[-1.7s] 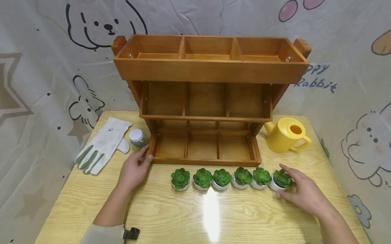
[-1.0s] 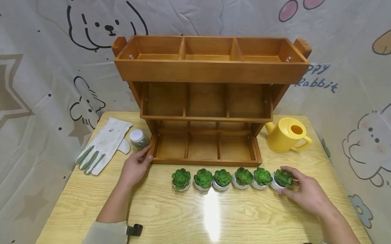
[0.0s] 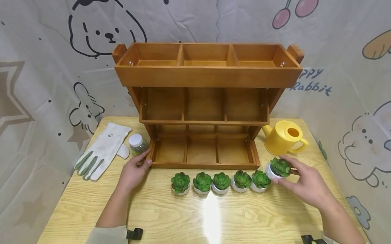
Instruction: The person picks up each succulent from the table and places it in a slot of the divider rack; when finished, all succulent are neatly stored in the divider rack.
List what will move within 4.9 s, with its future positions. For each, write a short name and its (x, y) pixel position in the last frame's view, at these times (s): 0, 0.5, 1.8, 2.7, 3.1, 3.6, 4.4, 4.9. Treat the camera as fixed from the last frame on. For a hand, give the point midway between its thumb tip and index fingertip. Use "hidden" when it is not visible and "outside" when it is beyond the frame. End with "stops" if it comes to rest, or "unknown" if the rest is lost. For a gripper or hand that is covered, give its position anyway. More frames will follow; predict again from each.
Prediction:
green succulent in white pot: (278, 169) (266, 161) (222, 151) (197, 144) (184, 140) (169, 132) (155, 113) (153, 105)
right hand: (274, 166) (262, 158) (220, 149) (195, 142) (182, 138) (168, 130) (156, 112) (152, 104)

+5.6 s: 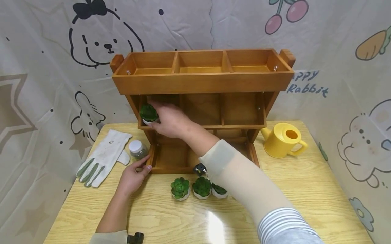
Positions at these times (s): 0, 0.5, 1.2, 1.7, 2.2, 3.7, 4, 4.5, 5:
right hand: (149, 112) (153, 114) (160, 118) (169, 124) (176, 131) (207, 151) (214, 156) (226, 161) (240, 167)

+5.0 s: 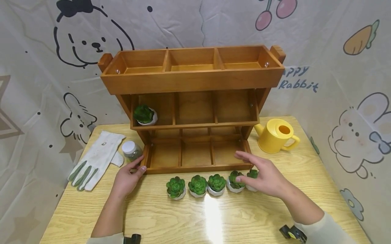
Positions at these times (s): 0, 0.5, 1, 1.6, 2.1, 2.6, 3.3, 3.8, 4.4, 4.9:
green succulent in white pot: (253, 179) (253, 179) (253, 179) (253, 179) (255, 180) (256, 180) (256, 174) (253, 169) (246, 163) (239, 158)
right hand: (234, 164) (246, 169) (251, 176) (251, 178) (251, 177) (253, 177) (254, 171) (252, 166) (245, 159) (238, 154)

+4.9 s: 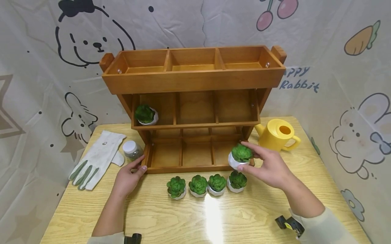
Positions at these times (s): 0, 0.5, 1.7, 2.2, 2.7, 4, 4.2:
green succulent in white pot: (241, 157) (230, 150) (206, 124) (196, 114) (190, 112) (186, 113) (186, 113)
right hand: (239, 154) (229, 149) (205, 123) (196, 115) (190, 112) stops

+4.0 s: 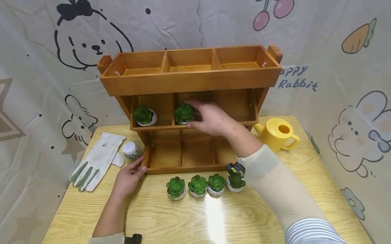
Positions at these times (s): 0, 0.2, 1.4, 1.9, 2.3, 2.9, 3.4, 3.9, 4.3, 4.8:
right hand: (185, 114) (187, 113) (200, 121) (206, 127) (212, 133) (218, 146) (220, 157) (225, 167) (229, 173) (232, 178)

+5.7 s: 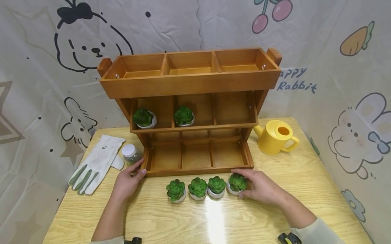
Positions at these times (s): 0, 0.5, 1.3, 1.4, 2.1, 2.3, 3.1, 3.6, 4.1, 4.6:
green succulent in white pot: (237, 184) (236, 183) (237, 175) (237, 173) (236, 164) (236, 161) (236, 141) (237, 127) (234, 118) (232, 111)
right hand: (234, 181) (234, 180) (235, 172) (234, 171) (234, 162) (233, 158) (234, 139) (235, 126) (233, 116) (231, 110)

